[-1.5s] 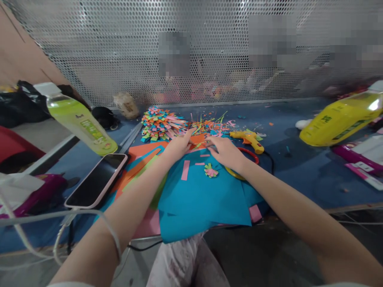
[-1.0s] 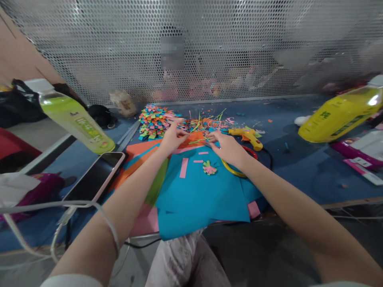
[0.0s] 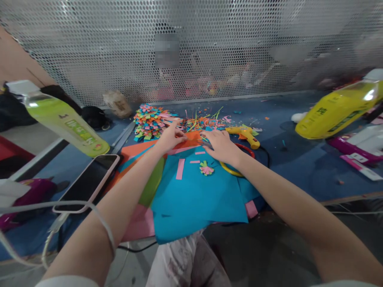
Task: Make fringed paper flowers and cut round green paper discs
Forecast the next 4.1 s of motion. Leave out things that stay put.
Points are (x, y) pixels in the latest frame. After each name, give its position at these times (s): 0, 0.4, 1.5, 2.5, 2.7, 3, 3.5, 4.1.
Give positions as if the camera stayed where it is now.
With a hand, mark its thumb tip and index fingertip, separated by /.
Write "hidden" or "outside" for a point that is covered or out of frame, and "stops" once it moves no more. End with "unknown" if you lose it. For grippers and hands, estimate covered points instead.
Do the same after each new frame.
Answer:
left hand: (187, 139)/(184, 121) (184, 135)/(180, 119) (190, 127)/(197, 108) (183, 146)/(193, 129) (191, 145)/(197, 127) (193, 134)/(198, 122) (186, 133)/(193, 118) (189, 129)/(195, 119)
right hand: (204, 145)/(201, 134) (196, 146)/(190, 134) (201, 153)/(191, 145) (204, 153)/(193, 140) (203, 154)/(194, 140) (203, 154)/(193, 142) stops

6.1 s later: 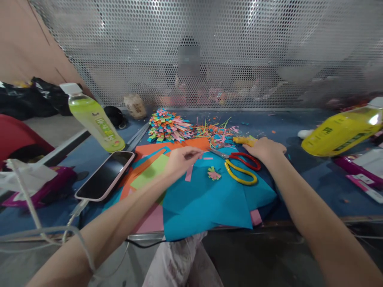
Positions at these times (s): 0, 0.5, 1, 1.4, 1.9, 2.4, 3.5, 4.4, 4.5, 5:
yellow hot glue gun: (249, 142) (257, 123) (224, 133) (224, 132) (225, 132) (226, 131) (248, 146) stops
multicolored fringed paper flower: (214, 174) (214, 174) (214, 174) (214, 174) (214, 174) (214, 174) (217, 159) stops
small pink paper strip: (201, 152) (197, 148) (200, 151) (198, 151) (199, 150) (200, 151) (200, 151) (206, 156) stops
left hand: (202, 154)/(204, 153) (197, 147)/(196, 146) (199, 148)/(197, 150) (198, 149)/(196, 150) (198, 149)/(196, 150) (198, 149)/(197, 149) (200, 148)/(197, 149) (205, 155)/(204, 156) stops
right hand: (243, 144)/(260, 145) (255, 132)/(264, 128) (230, 147)/(234, 128) (232, 146)/(234, 127) (233, 145)/(235, 127) (234, 143)/(234, 128) (218, 158)/(215, 159) (215, 161)/(216, 156) stops

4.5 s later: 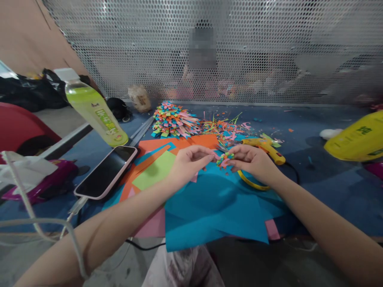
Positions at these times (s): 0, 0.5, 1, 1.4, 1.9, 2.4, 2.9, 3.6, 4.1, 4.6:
yellow hot glue gun: (266, 147) (266, 147) (266, 147) (266, 147) (266, 147) (266, 147) (266, 147) (260, 143) (270, 122) (242, 134)
multicolored fringed paper flower: (225, 161) (225, 161) (225, 161) (224, 160) (226, 164) (224, 167) (225, 168) (215, 158) (206, 147) (203, 152)
small pink paper strip: (216, 156) (217, 158) (218, 158) (217, 162) (216, 167) (215, 170) (215, 172) (208, 167) (204, 158) (202, 162)
left hand: (215, 156)/(214, 156) (217, 157)/(215, 158) (219, 157)/(215, 158) (217, 155)/(215, 157) (210, 145)/(213, 148) (218, 154)/(214, 157) (225, 161)/(214, 172) (216, 155)/(212, 161) (203, 148)/(198, 153) (202, 151)/(196, 158)
right hand: (226, 163)/(227, 156) (226, 164)/(227, 154) (227, 162)/(229, 154) (227, 161)/(229, 153) (235, 166)/(228, 164) (236, 174)/(229, 179) (234, 172)/(230, 177) (255, 147)/(272, 146) (267, 133)/(280, 124) (244, 147)/(253, 131)

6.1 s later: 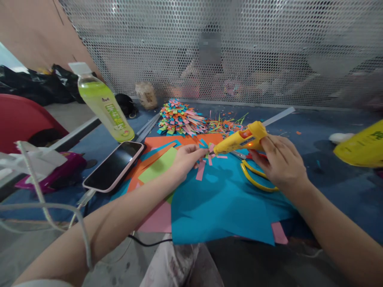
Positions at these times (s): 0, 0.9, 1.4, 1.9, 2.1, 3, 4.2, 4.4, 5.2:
yellow hot glue gun: (245, 139) (248, 138) (272, 139) (276, 148) stops
multicolored fringed paper flower: (209, 151) (210, 151) (216, 151) (225, 160) (234, 156) (234, 163) (234, 167) (233, 165) (232, 164)
small pink paper strip: (210, 161) (210, 161) (213, 162) (220, 172) hidden hidden hidden hidden hidden
left hand: (210, 149)/(202, 156) (210, 151)/(204, 157) (213, 149)/(208, 157) (224, 160)/(217, 166) (220, 149)/(221, 168) (223, 174)/(229, 160) (227, 175)/(229, 155) (224, 169)/(224, 147) (222, 165)/(222, 148)
right hand: (248, 154)/(260, 132) (253, 154)/(257, 134) (262, 142)/(278, 141) (234, 162)/(225, 156) (239, 159)/(235, 158) (239, 167)/(234, 165) (243, 171)/(236, 169) (240, 171)/(238, 170) (237, 168)/(236, 169)

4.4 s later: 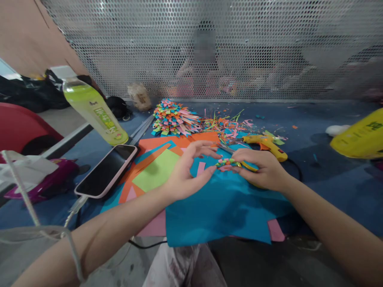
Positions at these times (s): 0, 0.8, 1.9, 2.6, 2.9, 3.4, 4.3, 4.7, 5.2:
multicolored fringed paper flower: (226, 164) (225, 163) (223, 166) (221, 169) (221, 165) (225, 166) (226, 153) (240, 139) (231, 148)
left hand: (216, 168)/(215, 146) (214, 164)/(214, 147) (222, 164)/(215, 153) (217, 154)/(214, 155) (215, 161)/(212, 142) (214, 172)/(230, 161) (213, 162)/(214, 145) (218, 192)/(229, 180) (228, 162)/(219, 152)
right hand: (234, 169)/(231, 168) (230, 166)/(230, 168) (238, 171)/(226, 166) (238, 172)/(225, 167) (236, 168)/(226, 164) (235, 168)/(226, 164) (236, 156)/(231, 152) (245, 140)/(248, 143) (230, 155)/(230, 153)

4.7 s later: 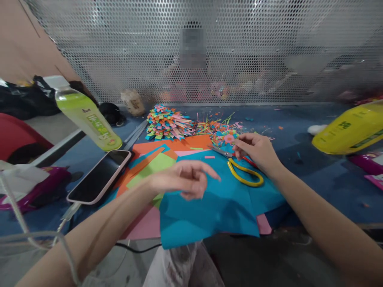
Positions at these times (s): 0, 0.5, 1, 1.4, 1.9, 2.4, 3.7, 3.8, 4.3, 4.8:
multicolored fringed paper flower: (228, 140) (219, 149) (214, 152) (233, 137) (225, 142) (228, 141) (231, 140) (231, 140) (223, 146) (213, 165)
thin green paper strip: (196, 148) (196, 148) (196, 148) (196, 148) (197, 149) (198, 150) (200, 150) (200, 150) (212, 154) (204, 161)
left hand: (205, 189)/(218, 178) (217, 161)/(209, 153) (214, 158)/(207, 159) (194, 144)/(191, 142) (201, 163)/(207, 153) (191, 152)/(196, 143) (195, 153)/(198, 149) (197, 152)/(200, 148) (214, 161)/(208, 144) (212, 166)/(205, 148)
right hand: (232, 141)/(236, 144) (219, 155)/(219, 153) (220, 153)/(216, 154) (234, 136)/(234, 139) (225, 144)/(227, 145) (227, 142)/(232, 145) (229, 140)/(236, 146) (230, 140)/(234, 144) (222, 151)/(221, 148) (215, 171)/(211, 166)

